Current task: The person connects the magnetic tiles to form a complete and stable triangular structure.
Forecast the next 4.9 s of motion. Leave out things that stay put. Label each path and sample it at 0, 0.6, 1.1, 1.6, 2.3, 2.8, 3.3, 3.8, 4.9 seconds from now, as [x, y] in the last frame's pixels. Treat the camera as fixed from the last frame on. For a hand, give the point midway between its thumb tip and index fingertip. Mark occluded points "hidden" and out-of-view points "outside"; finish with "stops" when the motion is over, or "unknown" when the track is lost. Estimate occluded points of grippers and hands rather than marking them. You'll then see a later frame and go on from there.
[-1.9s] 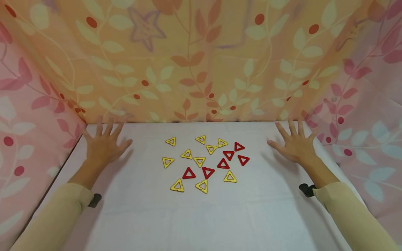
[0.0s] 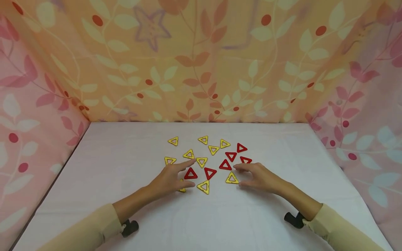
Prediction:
yellow triangular magnetic tile with red back: [232, 178] [232, 178] [231, 179] [227, 182] [225, 185] [222, 187] [220, 187] stops
left hand: [195, 173] [202, 183] [204, 185] [206, 186] [206, 186] [208, 187] [210, 185] [211, 186] [212, 182]
right hand: [235, 178] [233, 179] [232, 180] [228, 183] [224, 187] [223, 188] [221, 188] [219, 189] [216, 188]

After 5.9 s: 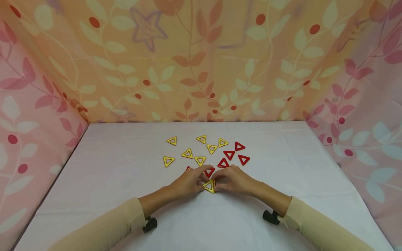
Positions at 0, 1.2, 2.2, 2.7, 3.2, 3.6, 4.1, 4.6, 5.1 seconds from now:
yellow triangular magnetic tile: hidden [179, 185] [191, 185] [193, 185] [197, 185] [198, 185] [200, 184] stops
left hand: [209, 179] [178, 181] [190, 181] [193, 181] [195, 180] [198, 180] [199, 179] [201, 178] [201, 176]

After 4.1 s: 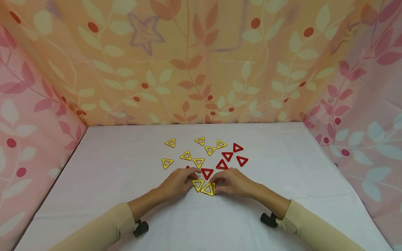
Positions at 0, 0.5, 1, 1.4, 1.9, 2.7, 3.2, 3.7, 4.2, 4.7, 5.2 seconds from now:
yellow triangular magnetic tile: [199, 185] [201, 184] [201, 184] [202, 184] [204, 184] [206, 186] [207, 185] [207, 186] [207, 186] [209, 186] [212, 186]
left hand: [197, 180] [199, 179] [200, 178] [199, 176] [203, 180] [205, 187] [206, 188] [206, 188] [206, 188] [206, 188] [209, 188]

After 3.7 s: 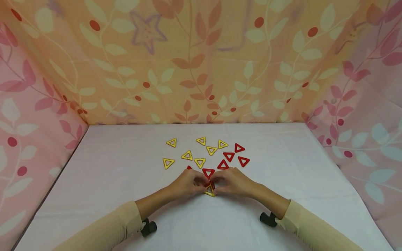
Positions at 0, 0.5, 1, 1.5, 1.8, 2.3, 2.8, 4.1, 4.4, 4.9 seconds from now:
yellow triangular magnetic tile: [210, 191] [210, 192] [211, 192] [213, 191] [215, 190] [220, 186] [220, 184] stops
yellow triangular magnetic tile with red back: [212, 187] [212, 187] [214, 189] [217, 191] [219, 190] [223, 186] [223, 185] stops
yellow triangular magnetic tile: [209, 186] [209, 187] [210, 187] [214, 187] [217, 185] [221, 181] [221, 180] stops
red triangular magnetic tile: [209, 173] [209, 173] [209, 173] [209, 173] [209, 173] [209, 173] [208, 173] [211, 181] stops
left hand: [207, 189] [207, 189] [208, 189] [211, 188] [211, 187] [208, 172] [209, 173] [210, 179] stops
right hand: [210, 190] [210, 190] [212, 188] [216, 191] [220, 191] [224, 188] [224, 186] stops

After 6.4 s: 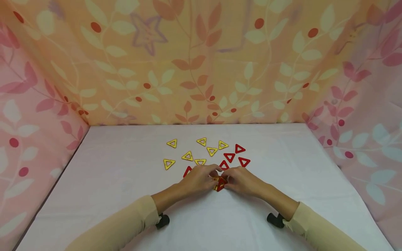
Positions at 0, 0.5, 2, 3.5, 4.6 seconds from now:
yellow triangular magnetic tile: [219, 184] [218, 184] [210, 200] stops
yellow triangular magnetic tile with red back: [221, 184] [221, 184] [212, 201] stops
yellow triangular magnetic tile: [219, 180] [219, 180] [210, 196] stops
red triangular magnetic tile: [215, 181] [215, 183] [207, 198] stops
red triangular magnetic tile: [188, 172] [188, 172] [188, 172] [191, 176] [205, 176]
red triangular magnetic tile: [224, 165] [224, 165] [224, 165] [223, 169] [218, 175]
left hand: [220, 179] [220, 179] [209, 195] [193, 173] [208, 174]
right hand: [221, 185] [220, 185] [214, 201] [221, 170] [216, 177]

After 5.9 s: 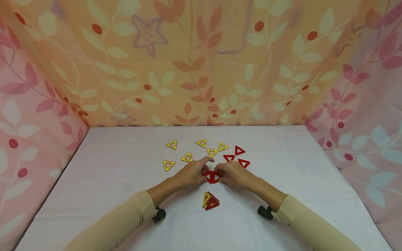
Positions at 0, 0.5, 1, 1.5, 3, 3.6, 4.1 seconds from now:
red triangular magnetic tile: [244, 163] [244, 163] [244, 163] [244, 163] [241, 164] [236, 168] [230, 170]
right hand: [215, 178] [214, 177] [213, 177] [215, 176] [241, 163] [235, 169] [229, 170]

